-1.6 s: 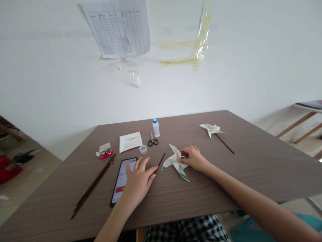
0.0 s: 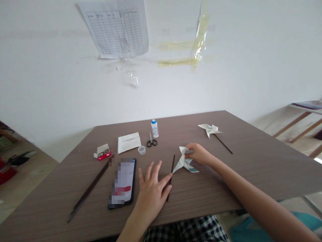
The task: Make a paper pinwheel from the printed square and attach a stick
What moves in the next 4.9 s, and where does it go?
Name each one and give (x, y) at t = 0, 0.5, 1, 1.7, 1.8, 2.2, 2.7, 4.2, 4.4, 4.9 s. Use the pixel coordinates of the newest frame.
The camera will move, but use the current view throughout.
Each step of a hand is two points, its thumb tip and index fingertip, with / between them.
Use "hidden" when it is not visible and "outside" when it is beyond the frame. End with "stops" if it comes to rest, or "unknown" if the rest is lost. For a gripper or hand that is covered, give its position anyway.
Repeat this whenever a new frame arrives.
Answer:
white folded paper pinwheel: (185, 161) (183, 150) (175, 157) (176, 157) (176, 157) (175, 156) stops
right hand: (184, 158)/(183, 158) (182, 151)/(183, 150) (175, 157)/(178, 156) (177, 156)/(178, 156) (177, 156)/(178, 156) (177, 156)/(178, 156) (176, 155)/(176, 155) (176, 153)/(174, 152) stops

